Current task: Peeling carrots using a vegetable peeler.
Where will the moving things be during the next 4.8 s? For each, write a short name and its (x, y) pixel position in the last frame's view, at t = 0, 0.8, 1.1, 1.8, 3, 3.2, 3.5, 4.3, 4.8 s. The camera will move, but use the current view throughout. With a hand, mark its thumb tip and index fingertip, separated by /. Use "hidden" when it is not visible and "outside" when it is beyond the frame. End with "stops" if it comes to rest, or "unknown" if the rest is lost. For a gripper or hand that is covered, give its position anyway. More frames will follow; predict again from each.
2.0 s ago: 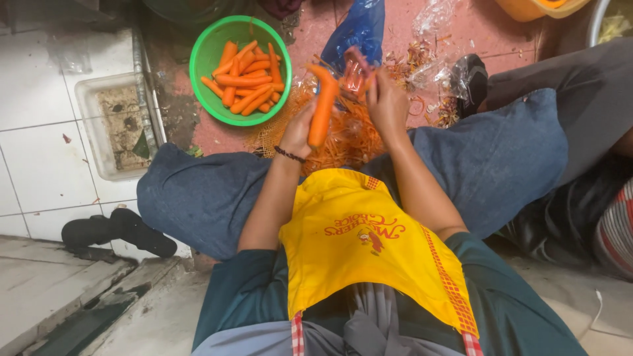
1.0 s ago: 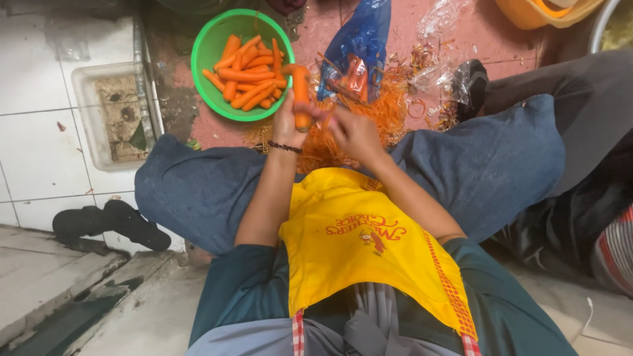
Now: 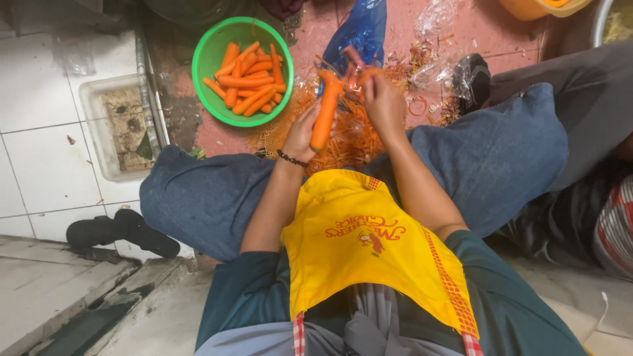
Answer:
bent orange carrot: (327, 107) (328, 112) (326, 109) (326, 113) (327, 115) (327, 114) (302, 97) (323, 108) (314, 105)
pink vegetable peeler: (358, 64) (342, 83) (354, 76) (344, 83) (345, 80) (336, 85) (323, 93) (345, 74) (347, 77)
left hand: (317, 106)/(330, 98) (325, 109)/(332, 100) (318, 103)/(333, 106) (324, 106)/(332, 103) (319, 107)/(333, 111) (321, 108)/(333, 110) (291, 90)/(306, 82) (315, 106)/(323, 93) (303, 98)/(321, 99)
right hand: (363, 80)/(366, 76) (338, 99)/(342, 93) (343, 94)/(340, 91) (329, 102)/(335, 96) (335, 101)/(343, 98) (337, 101)/(347, 100) (332, 112)/(332, 103) (353, 86)/(355, 85) (354, 90)/(357, 89)

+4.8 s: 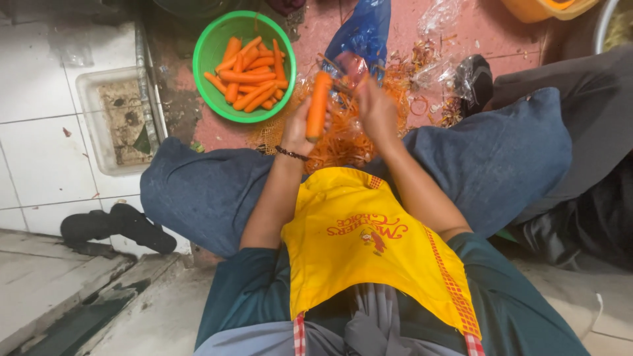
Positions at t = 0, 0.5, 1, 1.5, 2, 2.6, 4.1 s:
bent orange carrot: (318, 103) (298, 92) (314, 100) (296, 92) (315, 99) (299, 90) (297, 86)
pink vegetable peeler: (352, 75) (310, 121) (337, 78) (308, 124) (347, 79) (317, 119) (315, 121)
left hand: (307, 96)/(326, 97) (286, 88)/(301, 88) (304, 93)/(319, 85) (285, 90)/(297, 87) (304, 96)/(319, 88) (288, 91)/(300, 88) (287, 91)/(300, 90)
right hand: (359, 89)/(362, 88) (324, 130)/(329, 128) (352, 91)/(353, 87) (322, 133)/(327, 129) (354, 88)/(356, 89) (324, 126)/(328, 122) (323, 128)/(329, 126)

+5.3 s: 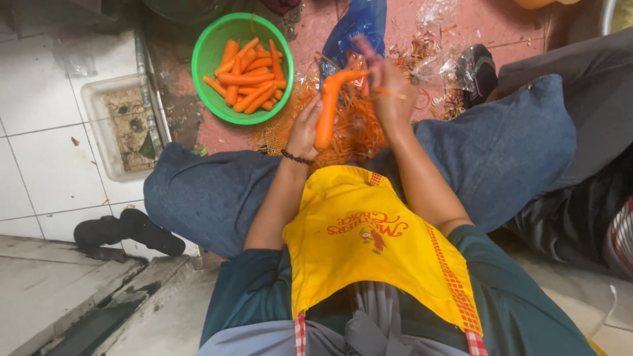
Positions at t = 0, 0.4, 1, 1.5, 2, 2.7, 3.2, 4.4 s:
bent orange carrot: (329, 99) (290, 83) (330, 98) (293, 83) (287, 81) (302, 89) (310, 89) (328, 96)
pink vegetable peeler: (369, 55) (313, 126) (351, 72) (317, 122) (312, 129) (326, 101) (323, 103) (345, 77)
left hand: (320, 103)/(324, 89) (282, 89)/(297, 89) (320, 105)/(326, 93) (282, 90)/(296, 88) (280, 91)/(289, 88) (295, 95)/(302, 90) (302, 98)/(311, 93) (319, 104)/(318, 83)
right hand: (371, 74)/(375, 73) (323, 134)/(327, 129) (357, 83)/(364, 81) (327, 127)/(334, 126) (320, 137)/(331, 132) (332, 116)/(335, 114) (331, 117)/(336, 114) (351, 85)/(362, 85)

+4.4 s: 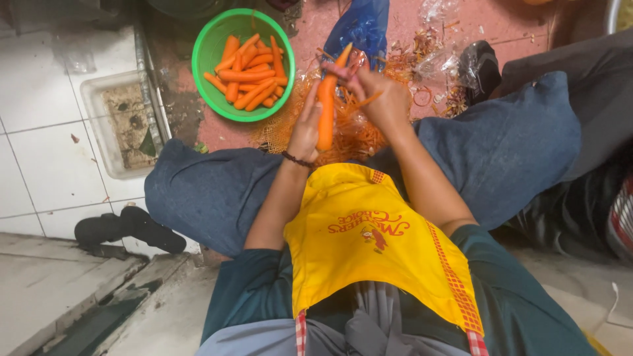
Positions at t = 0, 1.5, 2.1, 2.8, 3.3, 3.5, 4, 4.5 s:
bent orange carrot: (327, 95) (316, 91) (317, 82) (337, 101) (343, 120) (343, 146) (345, 148) (343, 142)
pink vegetable peeler: (344, 75) (398, 45) (333, 95) (377, 68) (388, 98) (355, 145) (374, 144) (362, 143)
left hand: (319, 103)/(318, 82) (321, 104)/(321, 90) (329, 102)/(317, 93) (323, 125)/(323, 106) (331, 143)/(328, 121) (342, 162)/(333, 143) (356, 163)/(344, 145) (356, 156)/(352, 139)
right hand: (350, 83)/(361, 83) (400, 56)/(401, 55) (343, 105)/(346, 101) (382, 80)/(389, 77) (393, 108)/(402, 109) (368, 154)/(373, 153) (380, 157)/(384, 154) (372, 154)/(376, 151)

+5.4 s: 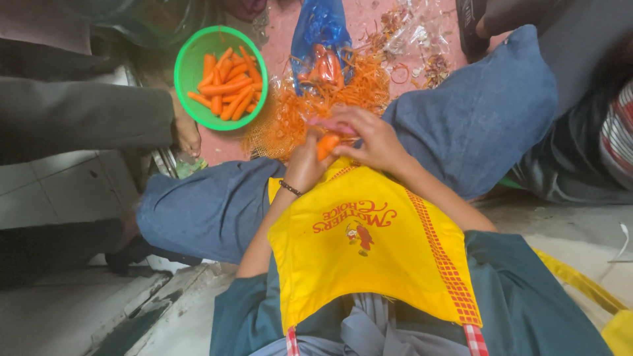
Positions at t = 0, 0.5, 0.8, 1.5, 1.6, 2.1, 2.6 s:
bent orange carrot: (326, 145) (301, 122) (285, 129) (287, 142) (284, 136) (288, 137) (282, 140)
pink vegetable peeler: (334, 126) (337, 115) (316, 141) (315, 114) (308, 145) (309, 148) (301, 167)
left hand: (337, 152)/(319, 132) (268, 99)/(260, 85) (240, 98)/(245, 83) (237, 105)/(255, 90) (232, 105)/(249, 90) (243, 96)/(273, 101) (248, 97)/(262, 86)
right hand: (334, 144)/(337, 118) (331, 132)/(327, 131) (334, 148)/(333, 141) (330, 133)/(330, 126) (327, 146)/(326, 138) (330, 149)/(329, 144) (322, 161)/(322, 154)

